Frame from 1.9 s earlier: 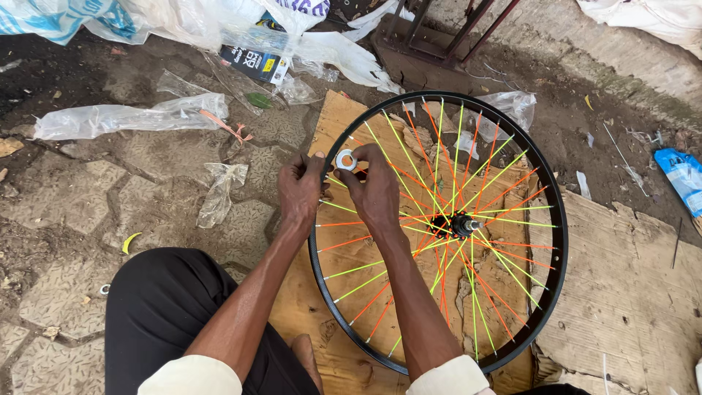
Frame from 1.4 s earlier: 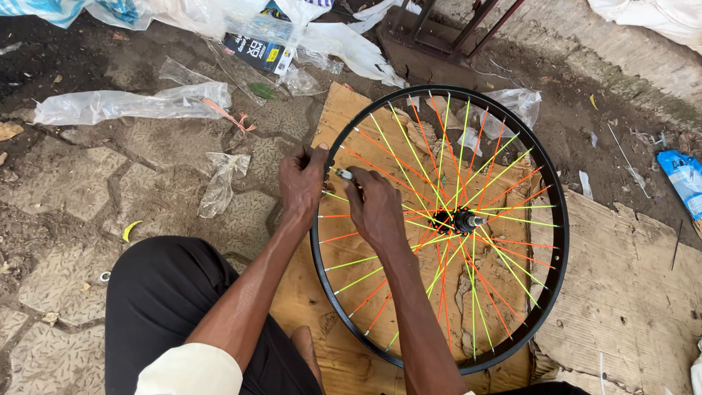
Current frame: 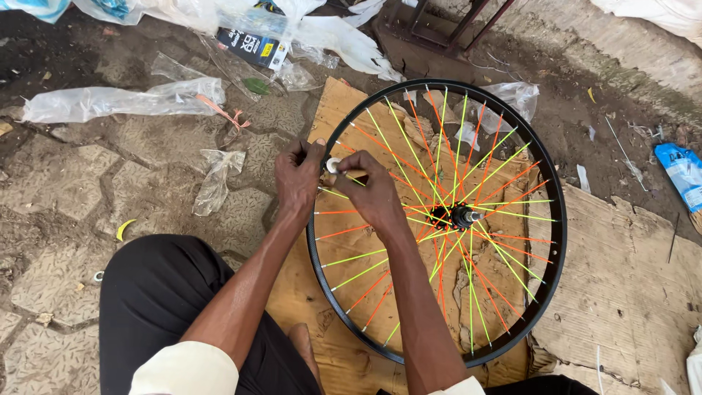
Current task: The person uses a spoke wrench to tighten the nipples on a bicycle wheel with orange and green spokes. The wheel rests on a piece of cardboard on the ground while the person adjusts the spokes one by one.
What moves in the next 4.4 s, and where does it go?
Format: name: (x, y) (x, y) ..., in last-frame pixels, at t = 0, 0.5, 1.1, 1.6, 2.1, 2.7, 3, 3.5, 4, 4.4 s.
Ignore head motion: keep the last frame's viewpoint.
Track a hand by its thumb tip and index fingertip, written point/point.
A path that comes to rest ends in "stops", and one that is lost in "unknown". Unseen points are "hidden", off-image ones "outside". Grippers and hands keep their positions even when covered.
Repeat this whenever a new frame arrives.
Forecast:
right hand: (325, 176)/(336, 166) (326, 177)/(351, 165) (332, 175)/(348, 170) (328, 181)/(346, 176) (334, 183)/(345, 173) (327, 186)/(341, 169) (329, 181)/(341, 176) (335, 160)/(341, 169) (338, 181)/(351, 162) (326, 168)/(337, 170)

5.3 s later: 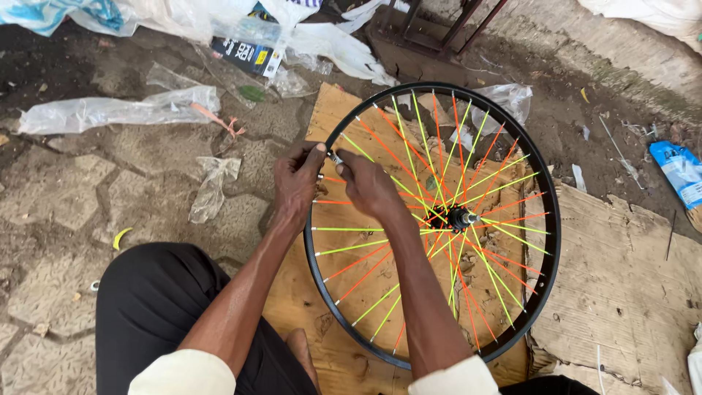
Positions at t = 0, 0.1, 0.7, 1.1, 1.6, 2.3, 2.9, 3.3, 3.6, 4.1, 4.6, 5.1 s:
right hand: (343, 166)/(339, 152) (334, 171)/(339, 148) (335, 166)/(346, 157) (332, 165)/(347, 155) (334, 169)/(342, 163) (323, 168)/(337, 168) (332, 169)/(339, 167) (331, 168)/(345, 159) (335, 159)/(344, 164) (333, 155)/(344, 159) (335, 164)/(343, 150) (328, 166)/(344, 171)

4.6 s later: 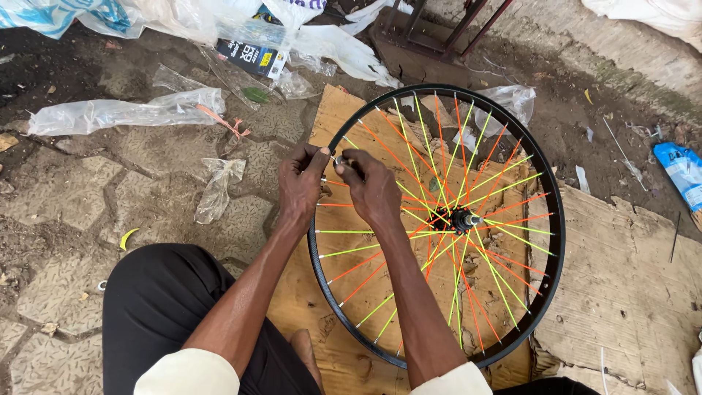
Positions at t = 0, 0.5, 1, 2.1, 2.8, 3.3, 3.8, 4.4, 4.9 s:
round silver spoke wrench: (340, 163) (343, 161) (339, 160) (358, 171) (333, 180) stops
left hand: (325, 149)/(329, 160) (324, 149)/(329, 159) (324, 149)/(328, 161) (322, 147)/(324, 165) (322, 149)/(322, 170) stops
right hand: (338, 168)/(346, 154) (331, 169)/(346, 174) (332, 165)/(343, 166) (349, 177)/(359, 162) (330, 188)/(338, 176) (329, 197)/(339, 178) (333, 189)/(352, 176) (331, 185)/(350, 171) (328, 191)/(344, 183)

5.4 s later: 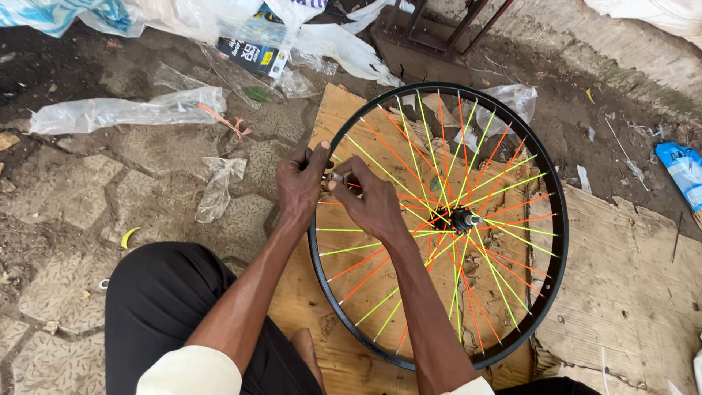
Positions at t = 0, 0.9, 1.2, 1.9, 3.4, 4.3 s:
round silver spoke wrench: (335, 180) (336, 179) (334, 182) (356, 154) (340, 166) (340, 164)
left hand: (325, 145)/(315, 177) (322, 144)/(322, 173) (323, 143)/(321, 172) (321, 142)/(329, 150) (322, 145)/(324, 163) (321, 148)/(325, 163)
right hand: (332, 186)/(341, 180) (329, 191)/(351, 172) (330, 188)/(342, 180) (349, 167)/(359, 149) (336, 178)/(345, 167) (331, 171)/(341, 157)

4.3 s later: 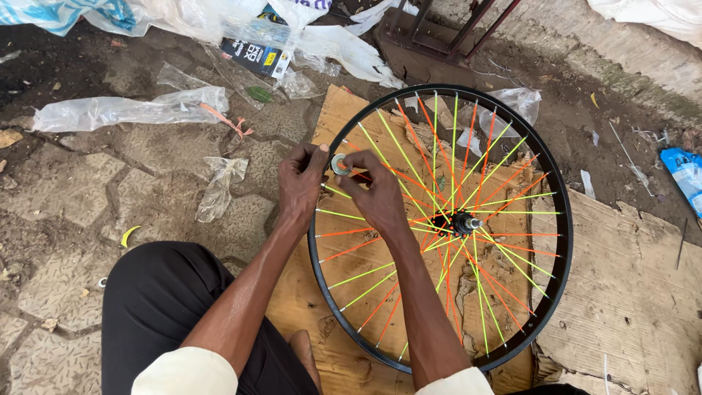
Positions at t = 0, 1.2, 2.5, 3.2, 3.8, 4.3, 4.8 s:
round silver spoke wrench: (341, 165) (339, 167) (332, 190) (327, 187) (332, 184) (334, 188) (337, 191)
right hand: (333, 172)/(342, 158) (336, 174)/(346, 166) (330, 192)/(343, 183) (327, 189)/(337, 185) (326, 195)/(343, 186) (327, 204)/(342, 183) (329, 201)/(343, 193)

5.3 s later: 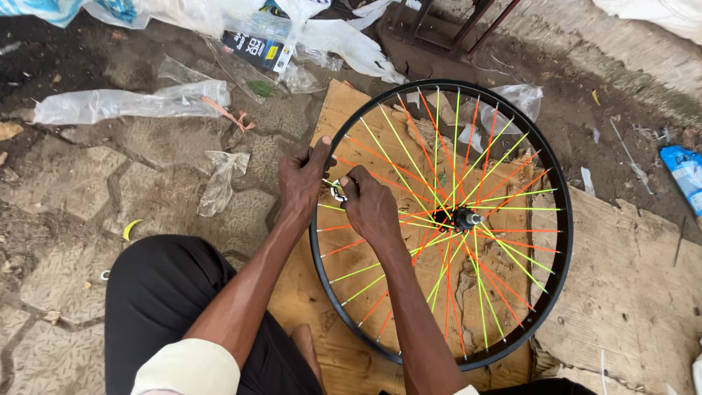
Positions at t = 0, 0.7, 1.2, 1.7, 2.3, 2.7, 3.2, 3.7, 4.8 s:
round silver spoke wrench: (340, 190) (335, 185) (332, 182) (357, 162) (341, 168) stops
left hand: (327, 140)/(329, 168) (326, 138)/(330, 164) (326, 137)/(333, 165) (326, 138)/(332, 151) (326, 139)/(322, 164) stops
right hand: (342, 178)/(349, 185) (323, 200)/(343, 189) (339, 176)/(347, 175) (350, 170)/(361, 150) (339, 178)/(343, 175) (338, 174)/(355, 159) (335, 173)/(348, 164) stops

